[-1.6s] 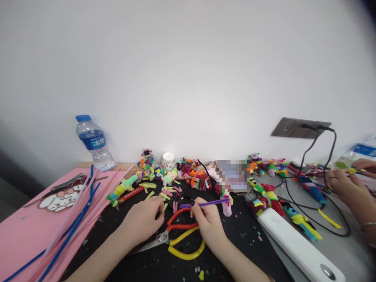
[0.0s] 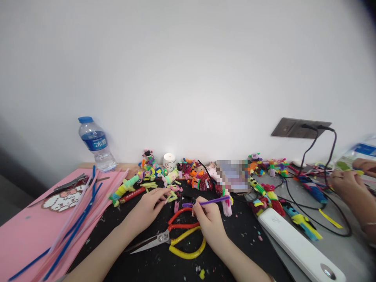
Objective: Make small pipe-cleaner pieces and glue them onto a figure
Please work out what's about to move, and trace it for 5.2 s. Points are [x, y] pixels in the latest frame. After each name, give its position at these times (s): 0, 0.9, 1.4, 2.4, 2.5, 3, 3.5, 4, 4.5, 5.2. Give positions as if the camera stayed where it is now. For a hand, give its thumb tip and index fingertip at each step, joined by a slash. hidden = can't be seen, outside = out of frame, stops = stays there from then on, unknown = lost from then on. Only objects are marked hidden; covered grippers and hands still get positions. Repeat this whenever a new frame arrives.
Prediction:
purple pipe cleaner: [203, 203] [204, 202] [197, 208] [194, 212] [192, 212] [187, 209] [183, 209] [181, 210] stops
short pink pipe-cleaner piece: [171, 189] [169, 187] [181, 211] hidden hidden hidden hidden hidden hidden hidden
left hand: [163, 200]/[173, 193] [160, 199]/[167, 204] [181, 217]/[185, 222] [182, 221]/[176, 231] [181, 216]/[175, 227] [180, 208]/[177, 203] [178, 205]/[178, 203] [178, 204]/[177, 204] [178, 209]/[178, 206] [178, 211]/[181, 212]
right hand: [195, 201]/[196, 217] [195, 201]/[195, 218] [187, 209]/[190, 228] [189, 212]/[192, 223] [192, 209]/[195, 219] [190, 207]/[193, 219] [189, 210]/[192, 221] [187, 210]/[187, 222] [186, 211]/[179, 216] [186, 210]/[187, 225]

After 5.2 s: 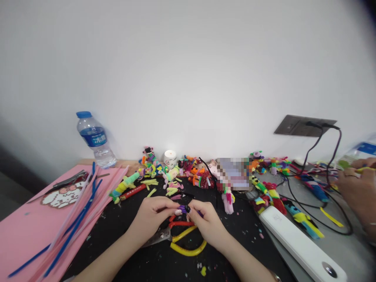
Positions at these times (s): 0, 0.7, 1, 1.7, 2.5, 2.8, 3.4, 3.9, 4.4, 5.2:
purple pipe cleaner: [183, 209] [176, 207] [175, 201] [180, 209] [182, 234] [186, 214] [184, 211] [184, 218] [168, 188] [155, 179]
red and yellow handled scissors: [172, 234] [172, 234] [172, 234] [172, 234] [172, 234] [172, 234] [172, 234] [172, 234] [170, 234] [188, 201]
left hand: [180, 208]/[182, 210] [183, 210]/[186, 211] [176, 198]/[178, 206] [183, 207]/[177, 219] [186, 244]/[178, 252] [186, 219]/[182, 231] [181, 216]/[181, 227] [184, 219]/[187, 222] [172, 193]/[172, 196] [159, 182]/[159, 190]
right hand: [188, 208]/[189, 223] [186, 211]/[184, 224] [188, 210]/[189, 222] [190, 204]/[193, 214] [182, 221]/[189, 232] [192, 204]/[196, 218] [190, 204]/[192, 220] [187, 210]/[190, 224] [188, 241]/[181, 226] [189, 212]/[197, 210]

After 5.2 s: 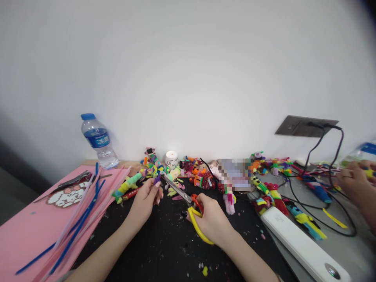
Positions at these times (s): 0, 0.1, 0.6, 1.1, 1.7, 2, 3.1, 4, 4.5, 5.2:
purple pipe cleaner: [157, 179] [160, 182] [165, 184] [168, 187] [169, 187] [169, 188] [160, 179] [187, 202] [184, 200] [164, 180]
red and yellow handled scissors: [190, 201] [192, 199] [191, 203] [189, 206] [189, 207] [189, 207] [197, 198] [203, 200] [199, 200] [196, 198]
left hand: [161, 182]/[161, 190] [163, 184]/[164, 192] [166, 186]/[168, 195] [169, 190]/[169, 199] [170, 191]/[169, 201] [170, 191]/[169, 201] [158, 182]/[161, 176] [184, 208]/[183, 204] [183, 204]/[180, 206] [165, 185]/[159, 190]
right hand: [191, 213]/[199, 210] [191, 213]/[198, 208] [192, 214]/[198, 210] [189, 217]/[200, 215] [188, 219]/[196, 219] [189, 219]/[196, 220] [195, 207]/[204, 208] [194, 209]/[197, 206] [190, 209]/[195, 207] [195, 204]/[194, 220]

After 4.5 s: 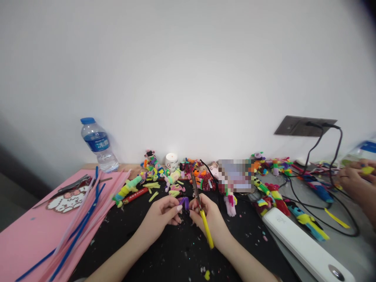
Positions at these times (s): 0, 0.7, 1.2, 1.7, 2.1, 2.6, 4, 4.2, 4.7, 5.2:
purple pipe cleaner: [184, 203] [163, 183] [163, 181] [161, 180] [166, 184] [173, 188] [171, 187] [163, 182] [160, 185] [157, 190]
red and yellow handled scissors: [199, 203] [196, 201] [193, 202] [191, 209] [190, 210] [189, 208] [201, 193] [201, 193] [199, 199] [188, 213]
left hand: [183, 207]/[181, 208] [165, 188]/[159, 193] [163, 188]/[162, 188] [162, 186]/[160, 187] [166, 191]/[165, 193] [171, 195]/[168, 200] [169, 191]/[165, 194] [162, 186]/[159, 187] [156, 189]/[157, 188] [154, 189]/[160, 182]
right hand: [191, 212]/[196, 210] [195, 207]/[195, 223] [196, 206]/[193, 224] [197, 213]/[198, 235] [196, 217]/[200, 238] [194, 212]/[197, 232] [203, 194]/[200, 216] [204, 193]/[200, 216] [196, 200]/[202, 215] [193, 223]/[195, 218]

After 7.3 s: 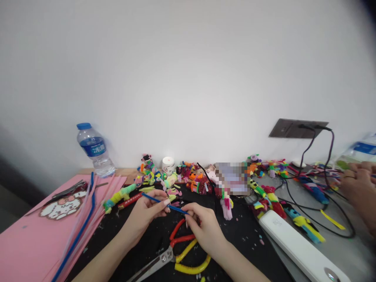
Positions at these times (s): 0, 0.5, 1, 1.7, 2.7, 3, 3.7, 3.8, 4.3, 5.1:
blue pipe cleaner: [175, 208] [183, 194] [182, 198] [189, 213] [192, 214] [187, 223] [183, 233] [188, 225] [194, 213] [192, 217]
left hand: [170, 200]/[167, 197] [158, 194]/[156, 184] [164, 194]/[165, 190] [175, 204]/[174, 215] [183, 228]/[173, 239] [185, 253]/[174, 261] [182, 273]/[168, 279] [184, 254]/[172, 261] [179, 226]/[175, 231] [179, 228]/[175, 241]
right hand: [188, 216]/[182, 213] [198, 201]/[193, 200] [193, 205]/[190, 203] [184, 212]/[182, 214] [187, 212]/[190, 224] [181, 223]/[184, 237] [176, 243]/[184, 250] [182, 228]/[188, 238] [188, 211]/[191, 224] [185, 217]/[190, 231]

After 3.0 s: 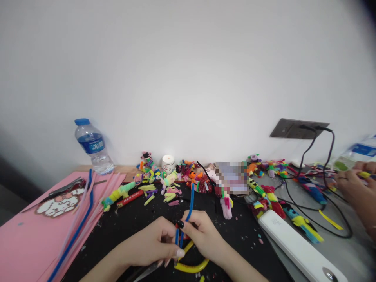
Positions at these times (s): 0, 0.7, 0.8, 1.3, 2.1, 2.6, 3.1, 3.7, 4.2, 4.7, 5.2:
blue pipe cleaner: [186, 222] [183, 232] [188, 223] [194, 212] [192, 216] [194, 211] [194, 212] [196, 209] [191, 208] stops
short yellow-green pipe-cleaner piece: hidden hidden hidden hidden hidden hidden [149, 187] [181, 212] [181, 211] [181, 220] [180, 219]
left hand: [185, 252]/[173, 260] [181, 272]/[167, 278] [184, 253]/[171, 260] [179, 225]/[175, 230] [178, 227]/[174, 240] [150, 192]/[154, 187] [147, 188]/[150, 189] [180, 216]/[179, 213] [180, 216]/[178, 217] [182, 224]/[180, 226] [182, 225]/[181, 224]
right hand: [180, 222]/[183, 236] [175, 242]/[184, 249] [182, 227]/[188, 237] [188, 210]/[191, 223] [185, 216]/[190, 230] [194, 205]/[197, 222] [194, 206]/[196, 222] [195, 201]/[197, 216] [183, 212]/[186, 211] stops

